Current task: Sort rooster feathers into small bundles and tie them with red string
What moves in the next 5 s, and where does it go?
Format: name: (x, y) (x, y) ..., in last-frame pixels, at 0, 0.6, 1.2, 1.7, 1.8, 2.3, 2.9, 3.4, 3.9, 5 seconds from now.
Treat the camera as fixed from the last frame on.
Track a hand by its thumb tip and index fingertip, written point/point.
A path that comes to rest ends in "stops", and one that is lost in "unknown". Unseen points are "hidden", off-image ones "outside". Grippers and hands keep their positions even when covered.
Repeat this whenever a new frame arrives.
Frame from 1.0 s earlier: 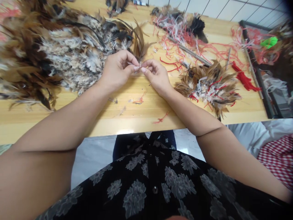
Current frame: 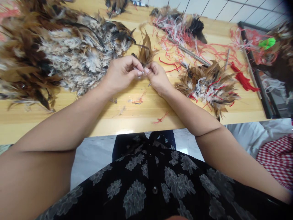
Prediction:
brown feather bundle with pale string: (145, 54) (147, 54) (139, 66) (140, 66) (139, 66) (143, 68) (142, 74) (137, 48) (135, 53) (127, 45)
left hand: (145, 72)/(138, 71) (139, 65)/(129, 66) (132, 58)/(124, 59) (134, 62)/(126, 61) (135, 62)/(126, 61) (140, 59)/(128, 63) (144, 63)/(137, 70) (144, 66)/(131, 60) (150, 67)/(135, 61) (141, 58)/(134, 63)
right hand: (138, 67)/(143, 71) (144, 66)/(146, 69) (152, 59)/(158, 61) (129, 67)/(140, 59) (131, 70)/(140, 65) (150, 65)/(149, 71) (139, 68)/(144, 76) (138, 69)/(139, 70) (130, 73)/(140, 76) (127, 75)/(137, 76)

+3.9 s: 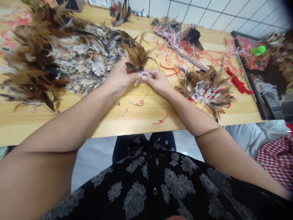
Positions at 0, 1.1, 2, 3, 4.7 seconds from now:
brown feather bundle with pale string: (137, 59) (130, 52) (142, 59) (187, 86) hidden
left hand: (151, 71)/(137, 66) (143, 63)/(136, 68) (149, 73)/(141, 75) (140, 77)/(141, 74) (137, 78)/(137, 78)
right hand: (132, 77)/(141, 79) (130, 78)/(138, 79) (127, 76)/(144, 85) (193, 95)/(194, 93) (149, 67)/(154, 71)

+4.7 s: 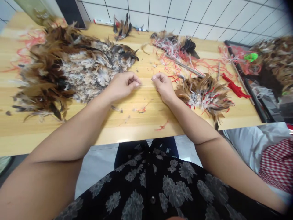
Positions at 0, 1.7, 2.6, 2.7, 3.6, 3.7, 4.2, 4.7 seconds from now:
small tuft of brown feathers: hidden (148, 71) (140, 68) (141, 67) stops
left hand: (138, 86)/(139, 85) (140, 72)/(135, 80) unknown
right hand: (150, 76)/(154, 79) (135, 82)/(133, 81) (139, 81)/(140, 86) (137, 81)/(139, 85) (136, 78)/(143, 86) (135, 78)/(143, 86) stops

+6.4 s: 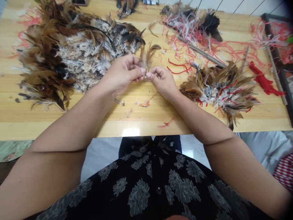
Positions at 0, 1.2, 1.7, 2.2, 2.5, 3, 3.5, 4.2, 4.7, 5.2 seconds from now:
small tuft of brown feathers: (147, 59) (143, 59) (143, 57) (146, 57) (148, 57) (147, 57) (148, 60) (143, 58) (144, 59) (136, 58)
left hand: (154, 71)/(139, 70) (152, 69)/(139, 70) (147, 71)/(137, 68) (142, 68)/(138, 67) (150, 72)/(142, 71) (151, 74)/(140, 72) (148, 73)/(142, 72) (148, 73)/(140, 71) (154, 73)/(142, 73) (148, 59)/(135, 63)

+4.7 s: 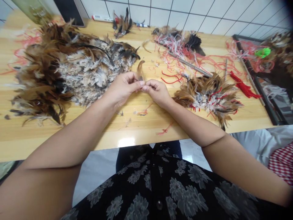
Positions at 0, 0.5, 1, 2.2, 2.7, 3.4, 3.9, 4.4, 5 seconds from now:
small tuft of brown feathers: (140, 72) (132, 71) (132, 70) (141, 70) (130, 68) (135, 70) (136, 70) (140, 68) (143, 66)
left hand: (150, 83)/(138, 84) (143, 72)/(132, 76) (147, 75)/(133, 78) (150, 83)/(140, 84) (142, 72)/(135, 77) (147, 77)/(139, 81) (148, 78)/(138, 82) (147, 78)/(135, 77) (132, 84)/(126, 75)
right hand: (133, 85)/(144, 90) (133, 86)/(142, 89) (134, 86)/(140, 86) (134, 83)/(141, 90) (134, 83)/(137, 88) (134, 85)/(140, 88) (134, 83)/(142, 87) (134, 82)/(143, 88) (137, 77)/(143, 86)

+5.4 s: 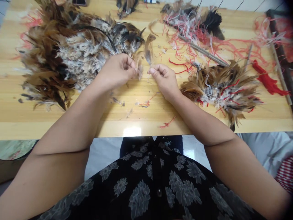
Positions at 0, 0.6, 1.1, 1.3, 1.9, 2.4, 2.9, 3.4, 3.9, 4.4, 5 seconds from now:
small tuft of brown feathers: (148, 51) (144, 55) (148, 55) (147, 55) (148, 54) (147, 55) (148, 56) (149, 56) (151, 59) (150, 57) (152, 55)
left hand: (138, 72)/(132, 67) (152, 70)/(137, 67) (154, 73)/(142, 68) (155, 73)/(142, 67) (151, 65)/(139, 66) (150, 67)/(136, 63) (154, 65)/(141, 70) (153, 66)/(141, 69) (155, 74)/(139, 68) (136, 72)/(131, 73) (140, 77)/(140, 78)
right hand: (141, 66)/(147, 76) (137, 67)/(147, 77) (139, 69)/(152, 77) (138, 72)/(150, 78) (138, 69)/(148, 78) (135, 69)/(147, 78) (137, 72)/(149, 79) (136, 72)/(147, 79) (134, 73)/(145, 82) (139, 69)/(147, 79) (142, 68)/(146, 79)

